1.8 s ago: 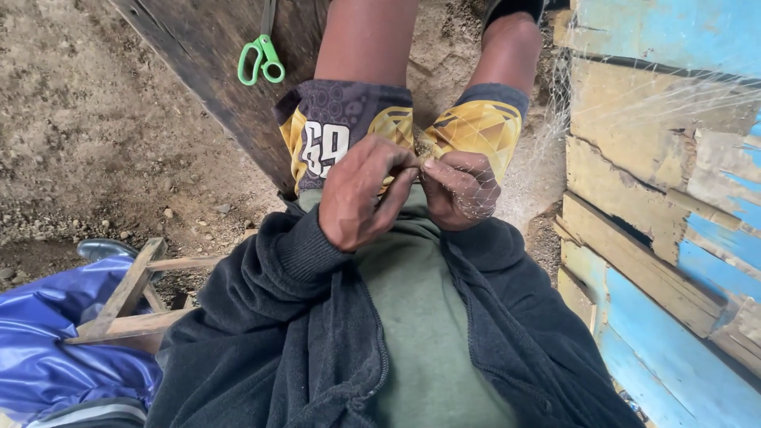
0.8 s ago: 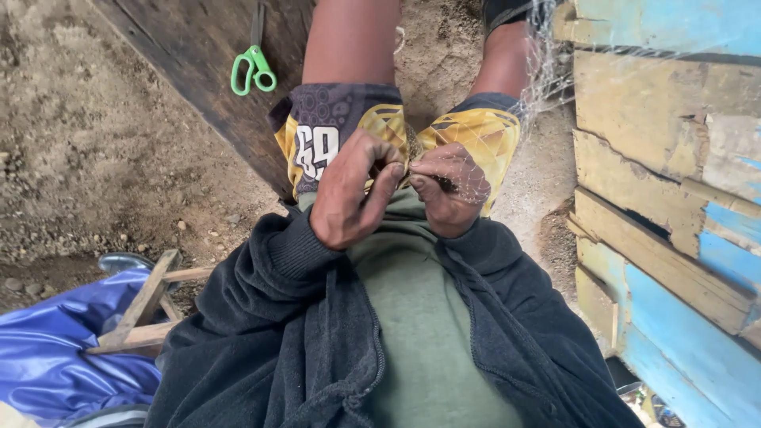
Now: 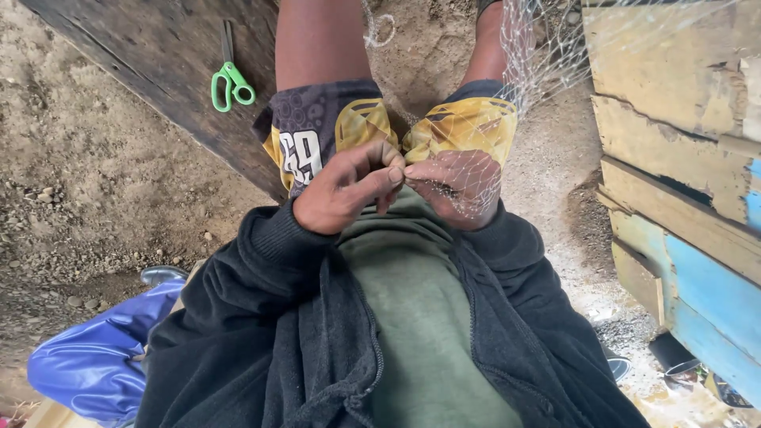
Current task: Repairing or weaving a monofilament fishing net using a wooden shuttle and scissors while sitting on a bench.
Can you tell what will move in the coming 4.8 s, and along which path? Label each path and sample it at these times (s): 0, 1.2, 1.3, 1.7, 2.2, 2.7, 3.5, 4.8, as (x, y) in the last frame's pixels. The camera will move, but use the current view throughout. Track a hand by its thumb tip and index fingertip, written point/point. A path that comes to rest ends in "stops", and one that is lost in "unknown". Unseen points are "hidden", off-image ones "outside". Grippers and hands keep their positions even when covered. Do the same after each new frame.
green-handled scissors: (230, 74) (230, 74) (238, 73) (245, 79) (294, 133) (310, 144) (400, 176) (396, 186)
monofilament fishing net: (505, 113) (513, 111) (513, 112) (519, 97) (519, 95) (513, 97) (518, 104) (518, 114)
left hand: (402, 172)/(400, 184) (240, 101)/(223, 88) (251, 98)/(229, 78) (245, 104)/(233, 69) (295, 140)/(281, 104) (309, 162)/(300, 133) (389, 198)/(398, 165) (377, 192)/(396, 172)
right hand: (403, 178)/(404, 171) (427, 165)/(430, 162) (429, 163)/(432, 159) (437, 161)/(437, 158) (439, 153)/(441, 153) (432, 156)/(436, 153) (437, 165)/(436, 162) (422, 184)/(423, 173)

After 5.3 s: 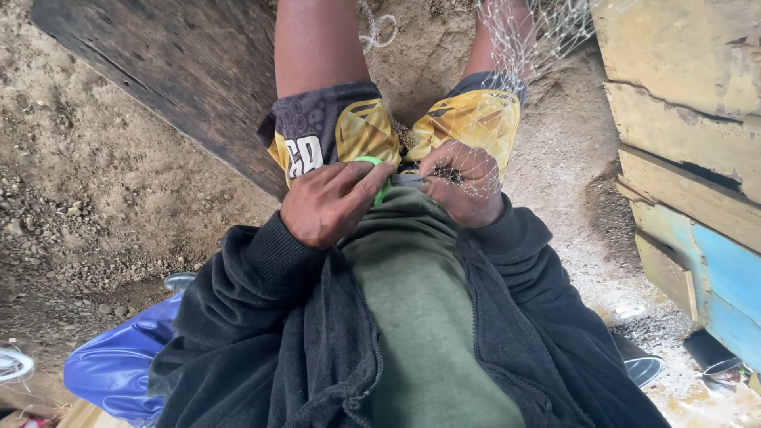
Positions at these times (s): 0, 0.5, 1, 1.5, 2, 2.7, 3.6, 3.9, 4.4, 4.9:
green-handled scissors: (386, 180) (385, 182) (385, 182) (382, 179) (387, 178) (392, 171) (407, 208) (408, 203) stops
monofilament fishing net: (502, 101) (501, 100) (502, 101) (516, 101) (515, 100) (527, 94) (512, 91) (511, 95) stops
left hand: (372, 185)/(389, 167) (372, 188)/(390, 169) (371, 188)/(390, 169) (369, 187)/(387, 165) (371, 184)/(389, 166) (378, 177)/(394, 154) (415, 239)/(419, 188) stops
right hand: (418, 179)/(420, 167) (413, 178)/(420, 172) (413, 178)/(420, 172) (415, 174)/(422, 165) (415, 179)/(422, 169) (431, 151)/(422, 143) (417, 151)/(428, 145) (412, 150)/(419, 146) stops

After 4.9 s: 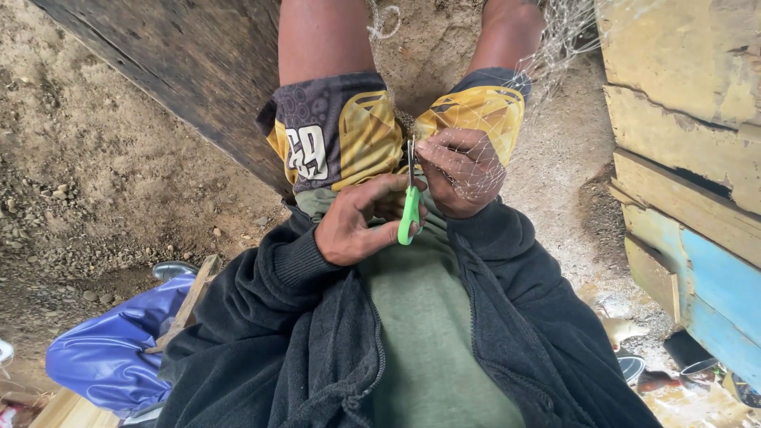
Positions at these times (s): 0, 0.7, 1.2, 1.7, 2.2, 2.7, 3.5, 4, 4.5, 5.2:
green-handled scissors: (411, 194) (410, 191) (397, 196) (403, 192) (406, 186) (405, 190) (403, 188) (390, 177) (387, 176) (373, 178)
left hand: (420, 229)/(425, 182) (418, 227)/(424, 180) (410, 222)/(412, 170) (406, 211)/(402, 165) (409, 208)/(405, 162) (414, 217)/(414, 171) (412, 223)/(421, 180) (386, 200)/(387, 156) (377, 200)/(385, 160) (371, 198)/(378, 153)

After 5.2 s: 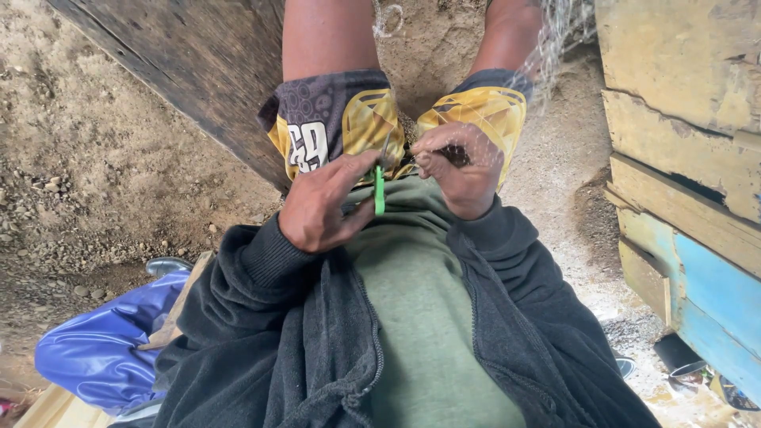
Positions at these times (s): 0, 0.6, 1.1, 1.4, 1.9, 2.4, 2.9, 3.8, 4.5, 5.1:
green-handled scissors: (379, 178) (428, 175) (438, 189) (430, 192) (226, 68) (235, 80) stops
monofilament fishing net: (529, 89) (549, 112) (547, 124) (544, 126) (563, 65) (571, 57) (577, 63) outside outside outside
left hand: (376, 198)/(384, 153) (399, 180)/(422, 164) (409, 192)/(432, 176) (395, 188)/(416, 173) (232, 88)/(213, 65) (439, 179)/(448, 152) (483, 147)/(487, 145) (532, 98)/(532, 102) (538, 80)/(542, 79) (550, 76)/(564, 65)
right hand: (416, 154)/(427, 147) (447, 180)/(450, 169) (453, 193)/(456, 179) (452, 189)/(453, 179) (474, 178)/(466, 173) (461, 159)/(462, 153) (456, 153)/(466, 146) (552, 102)/(536, 88) (568, 84)/(539, 94) (578, 79)/(552, 90)

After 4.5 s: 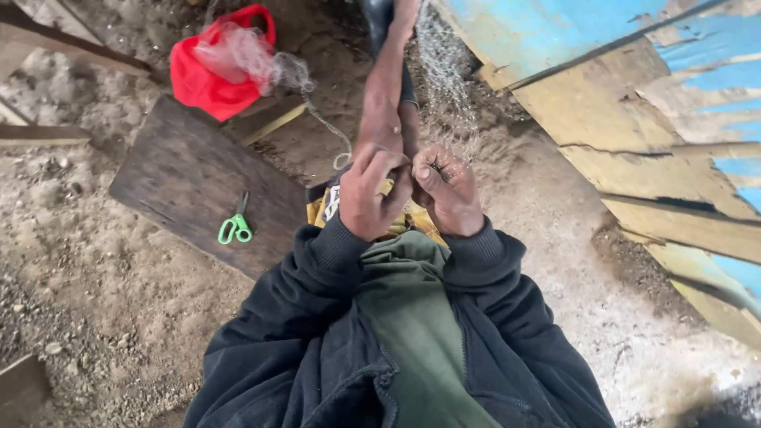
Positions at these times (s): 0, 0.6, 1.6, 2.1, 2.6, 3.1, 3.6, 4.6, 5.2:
monofilament fishing net: (446, 95) (466, 96) (487, 131) (479, 115) (490, 127) (481, 135) (474, 122) (475, 118) (470, 126)
small wooden shuttle: hidden hidden hidden (399, 136) (360, 176) hidden hidden hidden hidden
left hand: (405, 166)/(406, 165) (405, 162)/(410, 154) (401, 172)/(403, 170) (402, 166)/(406, 166) (388, 158)/(393, 152) (403, 176)/(407, 172) (393, 175)/(394, 177) (400, 177)/(402, 174) (368, 163)/(370, 165)
right hand: (421, 164)/(415, 174) (429, 159)/(422, 170) (404, 174)/(412, 168) (403, 171)/(406, 172) (428, 169)/(427, 171) (405, 176)/(408, 166) (413, 192)/(413, 197) (414, 177)/(414, 184) (418, 171)/(413, 179)

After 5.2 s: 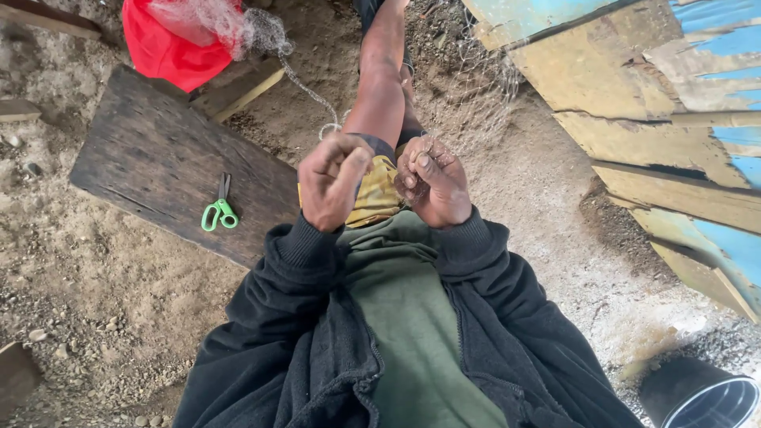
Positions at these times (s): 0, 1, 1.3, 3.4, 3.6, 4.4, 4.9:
monofilament fishing net: (476, 107) (479, 97) (488, 112) (522, 96) (517, 99) (519, 103) (543, 131)
left hand: (363, 150)/(366, 152) (335, 126)/(346, 130) (344, 145)/(335, 130) unknown
right hand: (418, 157)/(413, 165) (414, 163)/(408, 170) (419, 159)/(411, 163) (483, 134)/(470, 137) (480, 134)/(468, 137) (481, 139)/(470, 142) (509, 178)/(495, 181)

